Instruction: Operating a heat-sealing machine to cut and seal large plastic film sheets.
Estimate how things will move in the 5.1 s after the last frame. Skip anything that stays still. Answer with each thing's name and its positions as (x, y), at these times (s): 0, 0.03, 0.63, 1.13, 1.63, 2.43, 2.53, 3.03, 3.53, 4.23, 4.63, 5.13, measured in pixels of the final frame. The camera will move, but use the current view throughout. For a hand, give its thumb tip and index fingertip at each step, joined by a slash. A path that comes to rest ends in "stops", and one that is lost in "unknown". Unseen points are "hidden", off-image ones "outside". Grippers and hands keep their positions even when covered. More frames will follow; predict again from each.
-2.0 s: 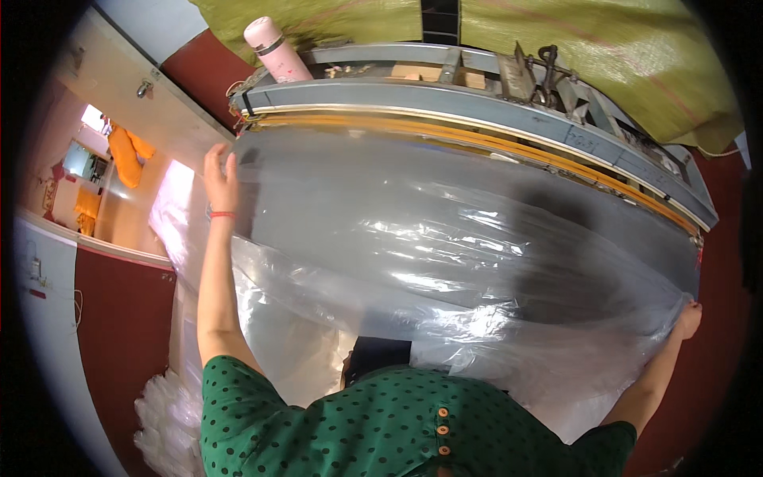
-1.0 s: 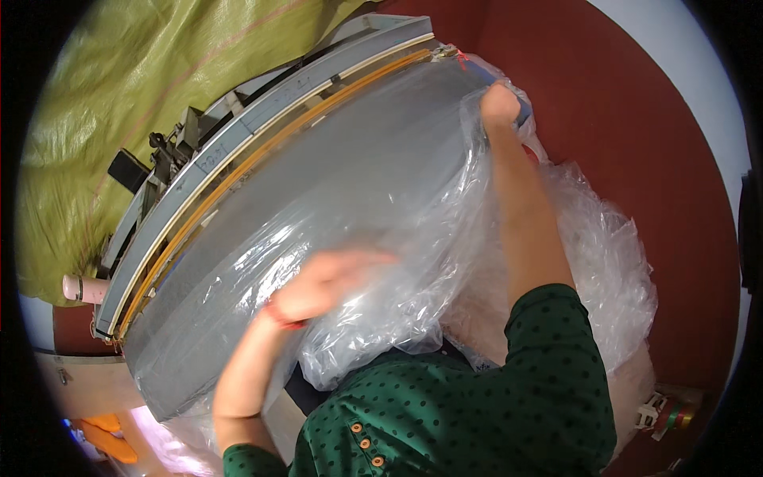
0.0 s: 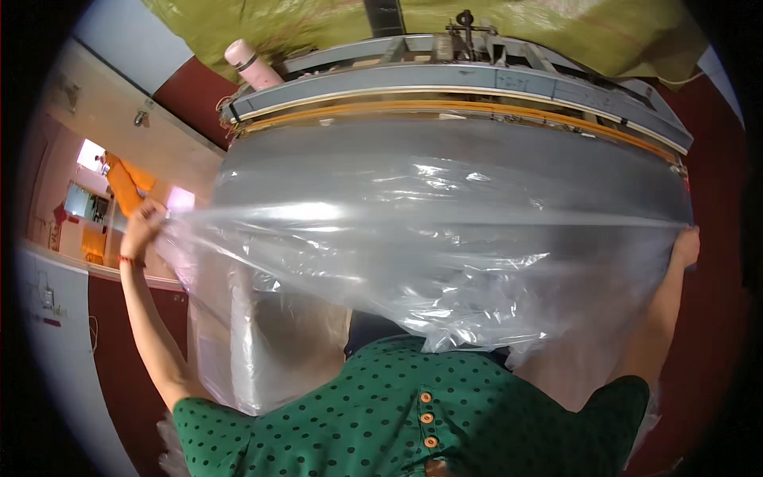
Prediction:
clear plastic film sheet: (423, 262) (418, 256) (426, 245) (436, 254) (469, 225) (466, 204) (464, 204) (395, 228) (409, 247) (433, 238) (477, 256) (538, 284)
left hand: (173, 223)/(170, 212) (152, 215)/(149, 204) (303, 182)/(305, 164) (328, 165)/(322, 161) (274, 126)/(279, 128) (271, 121)/(275, 123) (271, 122)/(274, 124) (256, 179)/(257, 177) (271, 281)/(268, 285) (239, 162)/(226, 152) (221, 164)/(216, 163) (576, 283)/(577, 261)
right hand: (689, 224)/(693, 229) (687, 221)/(691, 226) (692, 228)/(696, 234) (715, 244)/(712, 243) (704, 205)/(699, 202) (669, 159)/(669, 162) (667, 155)/(665, 160) (619, 89)/(626, 77) (499, 129)/(502, 131) (693, 235)/(693, 240) (688, 226)/(691, 233) (687, 233)/(691, 235)

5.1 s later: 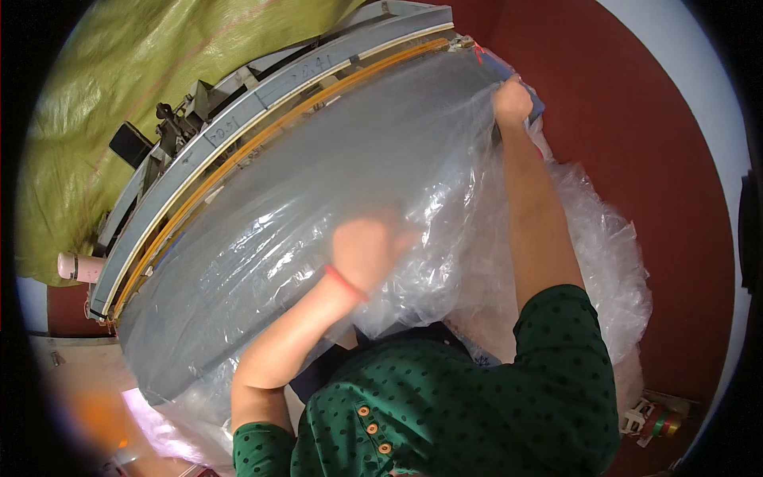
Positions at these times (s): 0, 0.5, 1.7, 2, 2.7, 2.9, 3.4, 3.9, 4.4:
clear plastic film sheet: (393, 256) (396, 249) (335, 235) (295, 240) (294, 248) (305, 249) (247, 316) (241, 323) (210, 331)
left hand: (411, 236)/(396, 219) (357, 173)/(351, 174) (195, 201)/(199, 202) (156, 239)/(161, 247) (161, 253)/(164, 256) (178, 234)/(186, 242) (170, 282)/(167, 284) (185, 342)/(184, 339) (85, 400)/(81, 405)
right hand: (508, 87)/(515, 85) (507, 87)/(512, 85) (475, 48)/(477, 52) (352, 79)/(357, 82) (360, 82)/(368, 76) (445, 69)/(453, 70) (187, 266)/(170, 257) (197, 215)/(196, 220) (490, 74)/(493, 74)

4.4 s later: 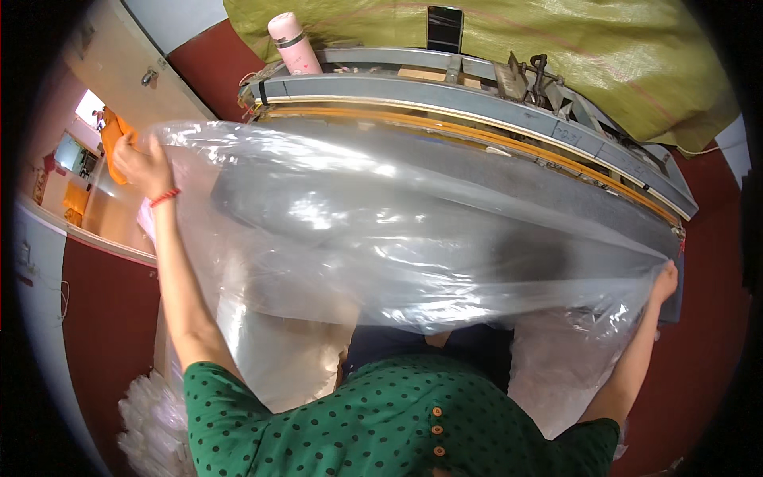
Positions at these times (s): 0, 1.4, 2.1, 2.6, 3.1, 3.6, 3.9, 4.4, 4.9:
clear plastic film sheet: (411, 244) (554, 314) (456, 305) (449, 269) (451, 268) (488, 268) (496, 236) (490, 242) (451, 242)
left hand: (143, 137)/(133, 135) (593, 393)/(596, 394) (155, 209)/(162, 196) (341, 203)/(347, 172) (356, 161)/(354, 151) (335, 124)/(333, 124) (294, 110)/(297, 118) (289, 112)/(288, 116) (237, 138)/(235, 134)
right hand: (671, 262)/(670, 262) (668, 267)/(666, 272) (671, 268)/(671, 273) (671, 268)/(671, 274) (679, 278)/(674, 279) (695, 280)/(695, 274) (660, 208)/(656, 212) (668, 217)/(668, 218) (482, 142)/(488, 138)

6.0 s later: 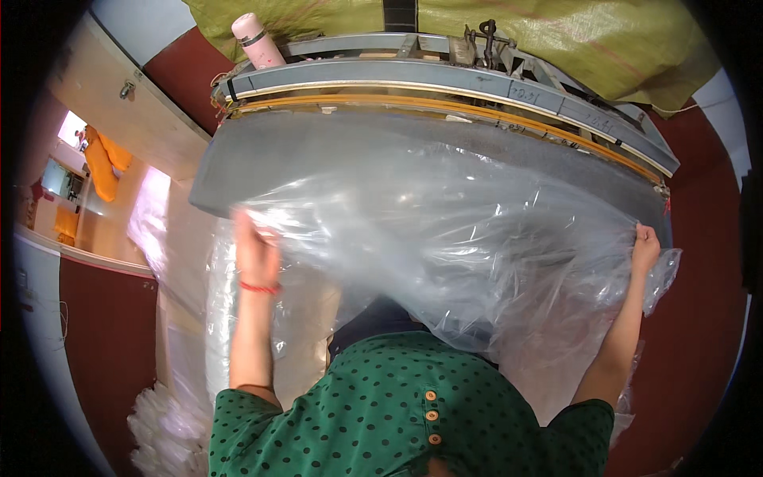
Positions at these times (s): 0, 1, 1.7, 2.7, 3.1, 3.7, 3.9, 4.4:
clear plastic film sheet: (459, 256) (436, 245) (452, 228) (450, 211) (447, 240) (416, 270) (409, 254) (450, 274)
left hand: (239, 214)/(249, 213) (318, 139)/(316, 136) (300, 104)/(303, 108) (263, 111)/(256, 110) (322, 135)/(328, 141) (387, 230)/(397, 212) (360, 219)/(357, 198) (267, 290)/(270, 285)
right hand: (641, 224)/(643, 230) (645, 238)/(646, 242) (658, 221)/(655, 220) (627, 166)/(631, 167) (655, 266)/(662, 265) (413, 152)/(411, 153) (462, 123)/(457, 131) (674, 165)/(666, 161)

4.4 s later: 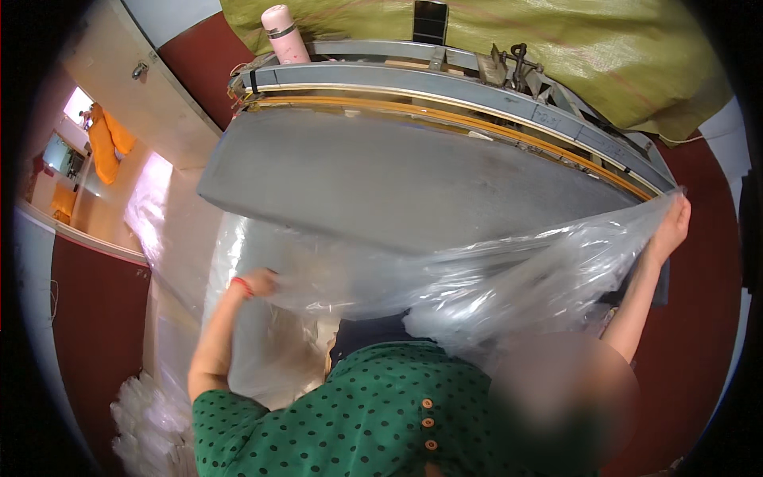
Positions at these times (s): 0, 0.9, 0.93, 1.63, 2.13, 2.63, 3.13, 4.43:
clear plastic film sheet: (465, 286) (456, 262) (461, 259) (524, 306) (485, 286) (440, 273) (440, 275) (458, 258)
left hand: (270, 289)/(273, 284) (233, 127)/(229, 123) (231, 124)/(231, 118) (477, 344)/(483, 337) (428, 315)/(430, 307) (244, 237)/(255, 221) (216, 239)/(226, 227) (335, 152)/(333, 146)
right hand: (678, 196)/(670, 192) (657, 251)/(656, 258) (654, 244)/(654, 252) (654, 254)/(654, 261) (656, 254)/(656, 261) (657, 257)/(657, 263) (658, 259)/(658, 264) (683, 284)/(684, 278)

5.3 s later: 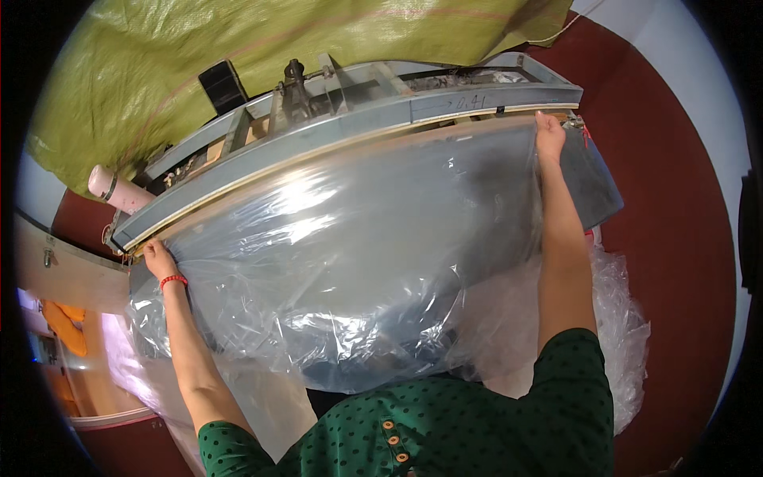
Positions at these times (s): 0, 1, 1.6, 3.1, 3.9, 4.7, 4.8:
clear plastic film sheet: (364, 256) (311, 293) (335, 333) (334, 313) (352, 255) (392, 262) (405, 266)
left hand: (154, 237)/(159, 245) (129, 294)/(126, 294) (176, 379)/(184, 369) (178, 289)/(172, 285) (159, 231)/(161, 236) (150, 338)/(148, 334) (213, 368)/(210, 361)
right hand: (537, 114)/(536, 121) (334, 173)/(340, 166) (558, 187)/(563, 191) (565, 183)/(568, 190) (530, 117)/(534, 121) (594, 252)/(599, 251) (565, 254)/(572, 252)

